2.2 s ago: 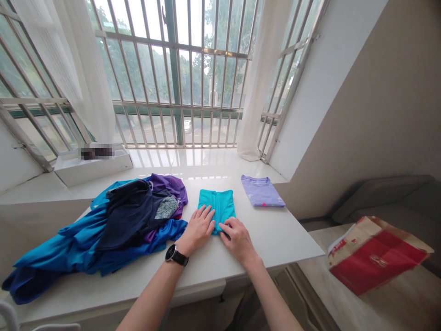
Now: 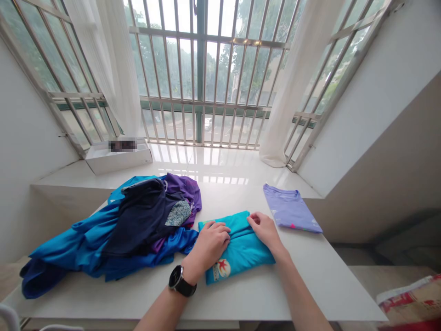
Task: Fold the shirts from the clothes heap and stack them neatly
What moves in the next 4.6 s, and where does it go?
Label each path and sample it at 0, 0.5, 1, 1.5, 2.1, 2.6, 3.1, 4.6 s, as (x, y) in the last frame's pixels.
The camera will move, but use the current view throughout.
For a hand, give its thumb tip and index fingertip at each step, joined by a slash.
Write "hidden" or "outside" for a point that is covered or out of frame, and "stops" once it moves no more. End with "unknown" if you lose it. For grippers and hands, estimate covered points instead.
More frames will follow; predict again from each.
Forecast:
left hand: (230, 238)/(231, 245) (235, 245)/(231, 244) (235, 242)/(233, 242) (234, 242)/(231, 241) (234, 242)/(230, 242) (233, 240)/(230, 241) (232, 238)/(229, 241) (209, 239)/(207, 243)
right hand: (248, 218)/(248, 221) (248, 217)/(248, 218) (254, 227)/(253, 228) (255, 227)/(252, 229) (256, 229)/(253, 230) (255, 228)/(254, 231) (253, 236)/(253, 232) (252, 234)/(252, 236)

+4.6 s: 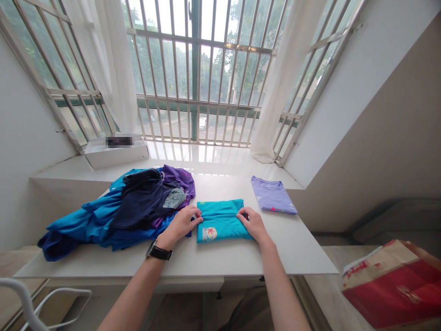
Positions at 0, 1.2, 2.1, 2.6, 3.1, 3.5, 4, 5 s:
turquoise T-shirt: (223, 220) (223, 232) (230, 239) (231, 238) (232, 239) (228, 238) (222, 229) (222, 232)
left hand: (201, 218)/(200, 221) (229, 228)/(223, 220) (231, 218)/(225, 218) (231, 216)/(228, 219) (233, 221)/(230, 219) (240, 246)/(235, 224) (216, 234)/(221, 229) (207, 241)/(212, 244)

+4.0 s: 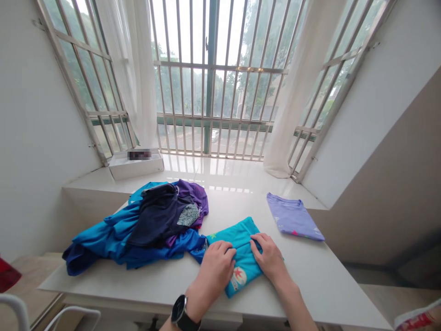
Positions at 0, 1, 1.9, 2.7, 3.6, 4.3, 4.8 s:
turquoise T-shirt: (238, 253) (239, 256) (241, 257) (241, 269) (246, 273) (233, 282) (236, 282)
left hand: (233, 259)/(238, 253) (222, 266)/(228, 270) (252, 288)/(247, 255) (248, 309)/(247, 276) (233, 307)/(247, 288) (216, 264)/(224, 265) (223, 272)/(228, 255)
right hand: (252, 240)/(248, 239) (253, 237)/(251, 241) (248, 236)/(244, 235) (246, 252)/(243, 241) (297, 330)/(283, 317) (269, 309)/(278, 285) (277, 298)/(252, 276)

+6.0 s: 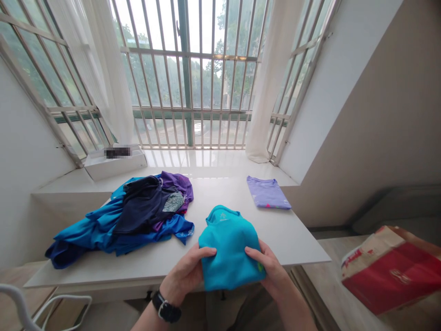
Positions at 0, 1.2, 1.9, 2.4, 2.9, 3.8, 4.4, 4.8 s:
turquoise T-shirt: (230, 248) (230, 231) (231, 233) (231, 234) (233, 229) (230, 245) (229, 246) (227, 249)
left hand: (219, 247)/(222, 230) (219, 206)/(211, 199) (225, 207)/(223, 203) (223, 203)/(225, 203) (249, 240)/(239, 217) (236, 267)/(244, 253) (234, 272)/(240, 256) (230, 276)/(237, 262)
right hand: (245, 244)/(238, 234) (236, 212)/(237, 206) (233, 206)/(234, 205) (234, 205)/(236, 204) (234, 203)/(233, 199) unknown

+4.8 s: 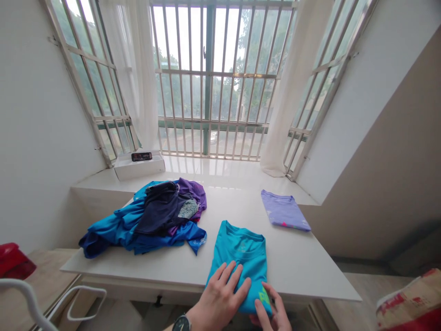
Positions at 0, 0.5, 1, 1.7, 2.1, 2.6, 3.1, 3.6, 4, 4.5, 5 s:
turquoise T-shirt: (239, 265) (242, 241) (249, 243) (236, 244) stops
left hand: (241, 296)/(249, 281) (230, 259)/(242, 247) (241, 223)/(243, 220) (220, 235)/(224, 230) (221, 236)/(220, 233) (220, 236)/(218, 233) (219, 229)/(215, 231) (218, 231)/(221, 229) (219, 231)/(223, 230) (219, 232)/(222, 233) (219, 232)/(220, 233)

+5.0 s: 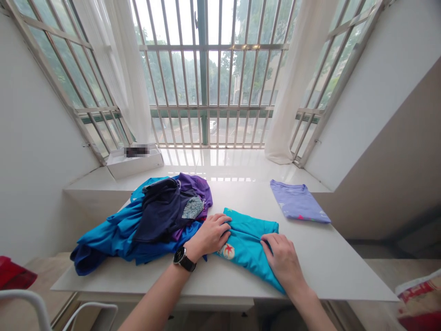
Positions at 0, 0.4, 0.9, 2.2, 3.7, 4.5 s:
turquoise T-shirt: (249, 245) (249, 243) (250, 244) (255, 276) (298, 200) (294, 203)
left hand: (230, 234)/(231, 234) (233, 233)/(233, 235) (229, 230)/(232, 228) (256, 293)/(267, 278) (294, 195)/(290, 190) (299, 224)/(291, 201)
right hand: (262, 240)/(260, 242) (263, 241)/(261, 243) (261, 239)/(259, 241) (311, 313)/(312, 292) (307, 191)/(306, 194) (298, 194)/(305, 192)

